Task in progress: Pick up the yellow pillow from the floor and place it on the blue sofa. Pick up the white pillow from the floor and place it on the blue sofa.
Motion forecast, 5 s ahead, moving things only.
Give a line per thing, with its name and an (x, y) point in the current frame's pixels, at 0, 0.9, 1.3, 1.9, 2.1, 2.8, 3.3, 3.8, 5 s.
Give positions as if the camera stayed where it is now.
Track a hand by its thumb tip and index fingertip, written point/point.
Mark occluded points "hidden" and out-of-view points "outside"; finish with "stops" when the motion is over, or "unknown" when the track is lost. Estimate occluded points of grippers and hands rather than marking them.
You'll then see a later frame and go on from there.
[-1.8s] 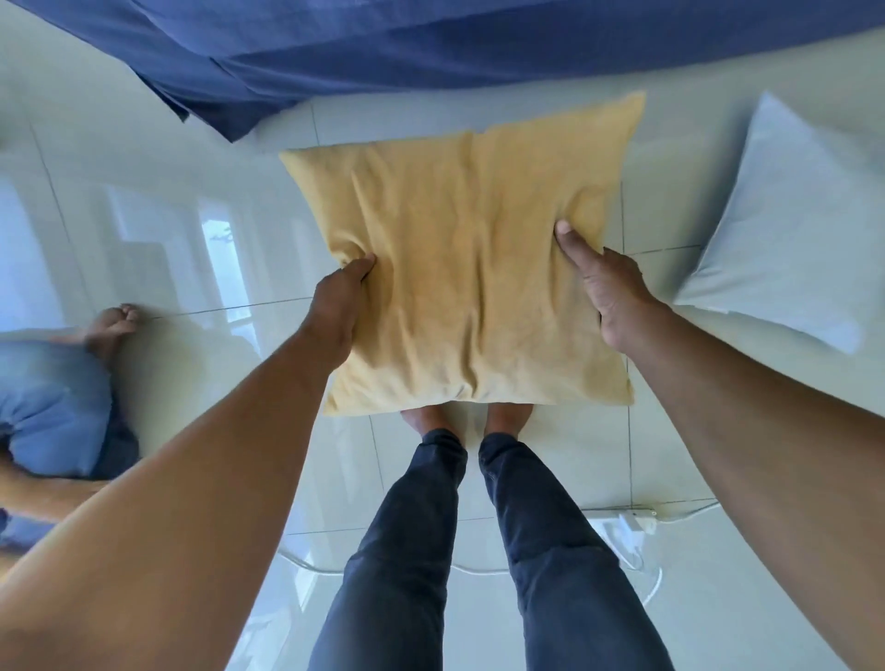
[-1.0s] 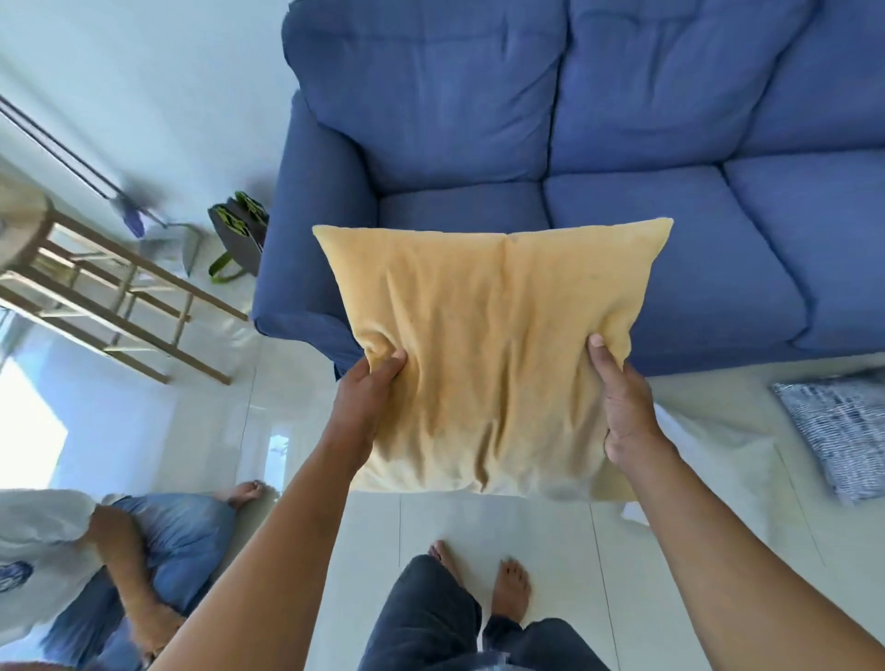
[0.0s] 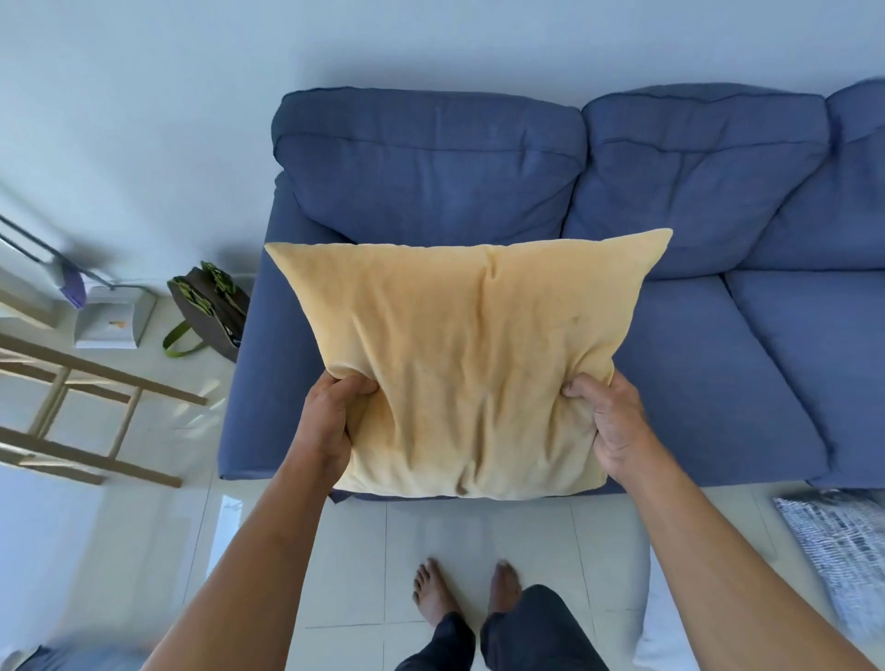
yellow pillow: (470, 368) (464, 287) (460, 291) (454, 285) (453, 281) (445, 271) stops
left hand: (375, 385)/(376, 360) (403, 255)/(403, 243) (412, 259)/(405, 252) (361, 182)/(361, 185) (371, 182)/(358, 192) (568, 252)/(563, 223) (817, 472)/(833, 423) outside (762, 582)/(749, 562)
right hand: (564, 389)/(563, 365) (526, 250)/(532, 237) (514, 257)/(519, 250) (539, 182)/(541, 184) (536, 177)/(541, 193) (639, 281)/(678, 277) outside outside (773, 663)/outside

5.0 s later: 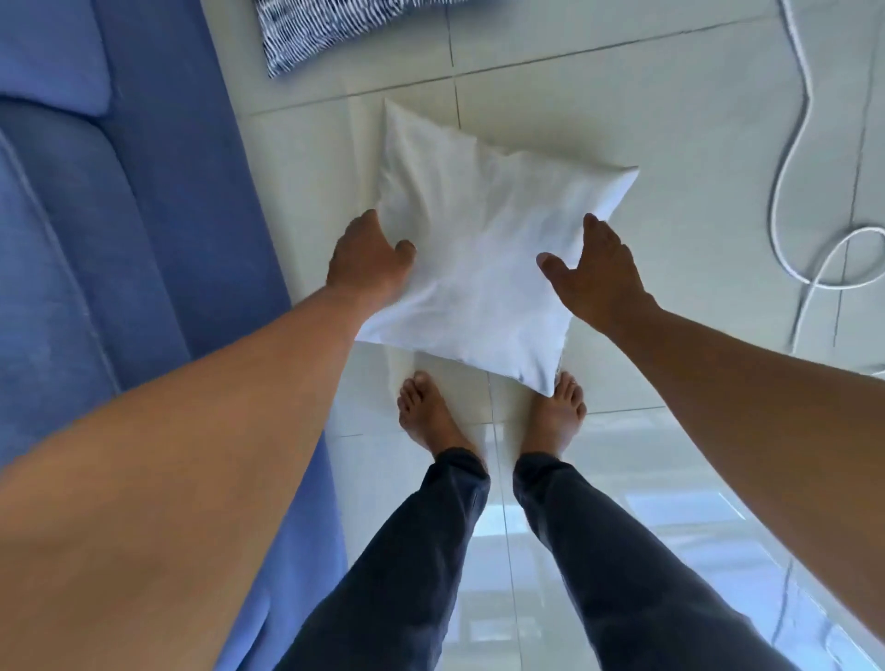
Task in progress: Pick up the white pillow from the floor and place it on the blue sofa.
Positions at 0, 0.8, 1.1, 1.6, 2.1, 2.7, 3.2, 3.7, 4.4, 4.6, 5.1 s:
white pillow: (484, 249) (483, 234) (450, 182) hidden hidden outside outside outside outside stops
left hand: (407, 240)/(382, 232) (366, 198)/(360, 198) outside/(52, 76) unknown
right hand: (543, 254)/(594, 226) (586, 174)/(603, 194) unknown

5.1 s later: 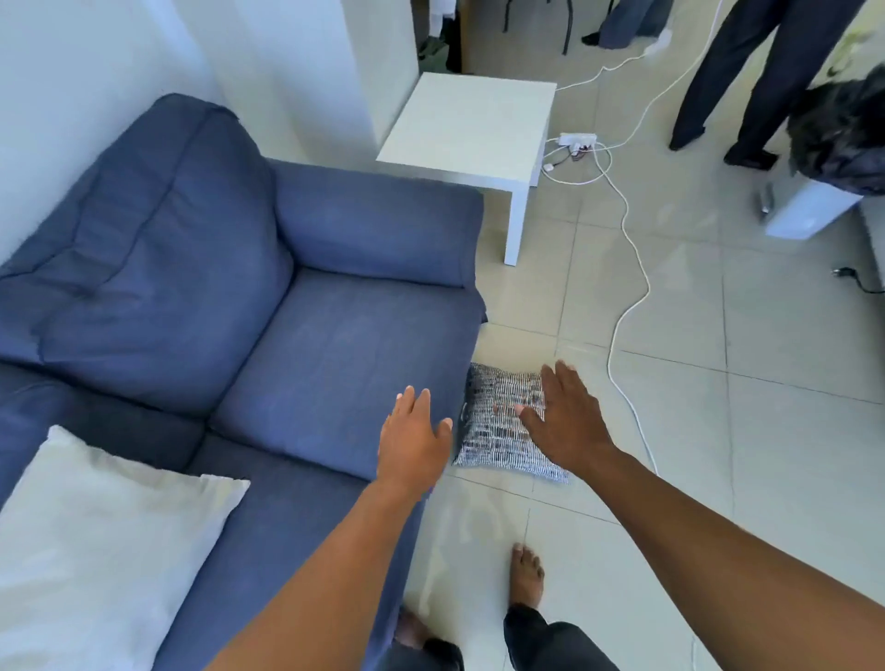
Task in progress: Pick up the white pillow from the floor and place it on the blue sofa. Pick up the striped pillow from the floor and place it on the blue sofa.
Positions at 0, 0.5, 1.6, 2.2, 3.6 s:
black and white striped pillow: (509, 422) (509, 422) (520, 409) (546, 334) (235, 277)
left hand: (443, 415)/(419, 385) (499, 370)/(480, 357) (506, 390)/(485, 405) (518, 326)/(508, 324) (225, 313)/(211, 321)
right hand: (521, 401)/(550, 364) (584, 374)/(612, 360) (542, 391)/(551, 408) (571, 310)/(576, 317) (263, 243)/(260, 235)

